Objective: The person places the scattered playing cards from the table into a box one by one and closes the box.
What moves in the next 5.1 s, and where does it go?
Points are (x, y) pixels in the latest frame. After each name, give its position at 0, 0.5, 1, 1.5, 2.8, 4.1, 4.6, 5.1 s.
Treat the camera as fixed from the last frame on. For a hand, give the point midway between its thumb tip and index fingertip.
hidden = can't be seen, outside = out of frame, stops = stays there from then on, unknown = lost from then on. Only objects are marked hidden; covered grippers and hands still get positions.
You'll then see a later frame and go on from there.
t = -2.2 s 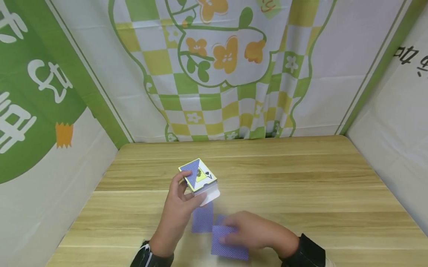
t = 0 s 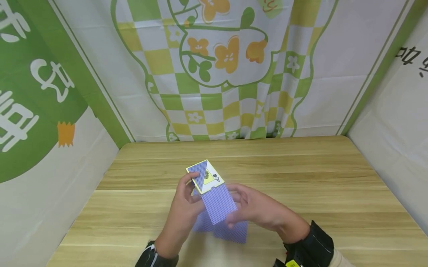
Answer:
playing card box: (205, 177) (205, 177) (208, 179) (209, 180) (196, 177) stops
blue-backed playing card: (231, 231) (231, 231) (231, 231) (231, 231) (231, 231) (225, 234) (223, 243) (221, 251)
right hand: (218, 202) (221, 188) (220, 183) (222, 182) (238, 202) (220, 231) (219, 237) (218, 243)

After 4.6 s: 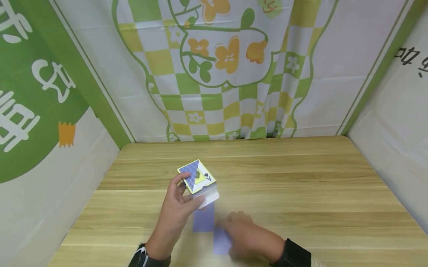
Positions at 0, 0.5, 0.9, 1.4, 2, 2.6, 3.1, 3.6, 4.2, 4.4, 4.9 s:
playing card box: (197, 178) (198, 179) (198, 179) (199, 179) (201, 180) (204, 179) (204, 179) (204, 179) (209, 181) (208, 181) (205, 182)
blue-backed playing card: (224, 241) (223, 249) (222, 252) (222, 257) (225, 238) (224, 210) (221, 207) (217, 200) hidden hidden hidden
left hand: (191, 185) (192, 185) (192, 186) (193, 185) (195, 187) (196, 187) (197, 188) (198, 187) (202, 189) (201, 188) (199, 189)
right hand: (220, 237) (218, 243) (213, 248) (211, 257) (216, 232) (216, 205) (214, 202) (214, 200) (221, 191) (221, 193) (222, 199)

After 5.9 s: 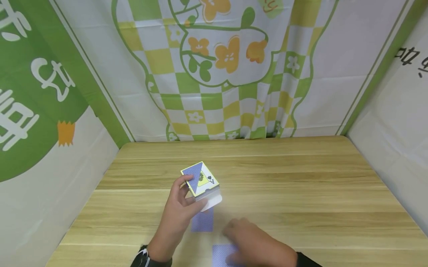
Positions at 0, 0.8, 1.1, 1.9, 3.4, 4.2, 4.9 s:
blue-backed playing card: (225, 257) (220, 259) (218, 260) (217, 260) hidden (234, 227) (228, 214)
right hand: (221, 246) (214, 263) (212, 264) (210, 263) outside (226, 219) (222, 206)

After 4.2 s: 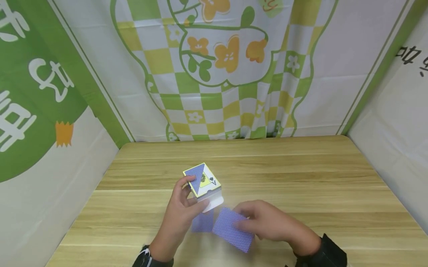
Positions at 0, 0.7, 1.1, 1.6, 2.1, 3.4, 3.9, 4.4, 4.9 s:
playing card box: (203, 181) (205, 181) (206, 181) (206, 181) (206, 182) (194, 180) (192, 181) stops
blue-backed playing card: (234, 229) (227, 215) (223, 210) (218, 202) (215, 200) hidden hidden hidden hidden
blue-backed playing card: (203, 220) (203, 220) (203, 220) (203, 220) (203, 220) (203, 220) (203, 220) (203, 220) (197, 235)
left hand: (196, 188) (198, 189) (199, 189) (199, 189) (197, 191) (188, 188) (186, 188) stops
right hand: (226, 220) (222, 207) (220, 203) (218, 203) (221, 199) (224, 189) (221, 194) (200, 204) (193, 228)

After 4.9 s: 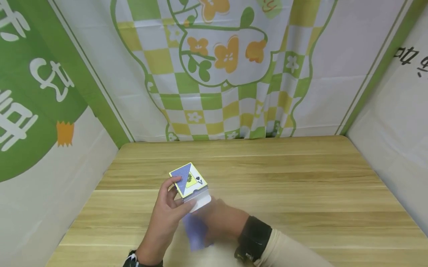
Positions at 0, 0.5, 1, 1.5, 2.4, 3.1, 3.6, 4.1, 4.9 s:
playing card box: (189, 181) (191, 181) (193, 181) (194, 182) (195, 182) (198, 182) (200, 182) (198, 181) (203, 183)
blue-backed playing card: (197, 234) (200, 238) (204, 240) (224, 251) (235, 242) (227, 216) (221, 212) (217, 207) (213, 200)
left hand: (183, 189) (185, 189) (187, 188) (187, 189) (189, 189) (192, 190) (192, 191) (192, 190) (195, 192)
right hand: (193, 227) (195, 233) (197, 234) (211, 241) (235, 236) (226, 211) (222, 209) (219, 206) (217, 198)

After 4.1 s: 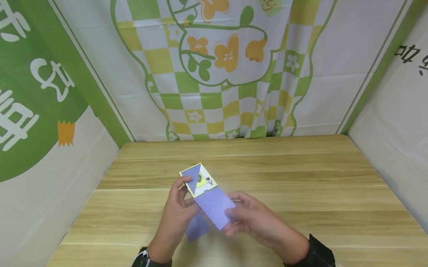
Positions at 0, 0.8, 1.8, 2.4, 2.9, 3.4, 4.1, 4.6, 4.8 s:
playing card box: (198, 180) (203, 182) (203, 183) (193, 182) (188, 183) (186, 183) (187, 184) stops
blue-backed playing card: (196, 228) (196, 228) (196, 228) (196, 228) (196, 228) (196, 228) (189, 243) (194, 253) (195, 253)
left hand: (192, 189) (195, 191) (196, 190) (187, 190) (182, 191) (180, 191) (181, 192) stops
right hand: (219, 205) (217, 197) (218, 189) (213, 192) (200, 205) (185, 213) (191, 240) (192, 247) (195, 248)

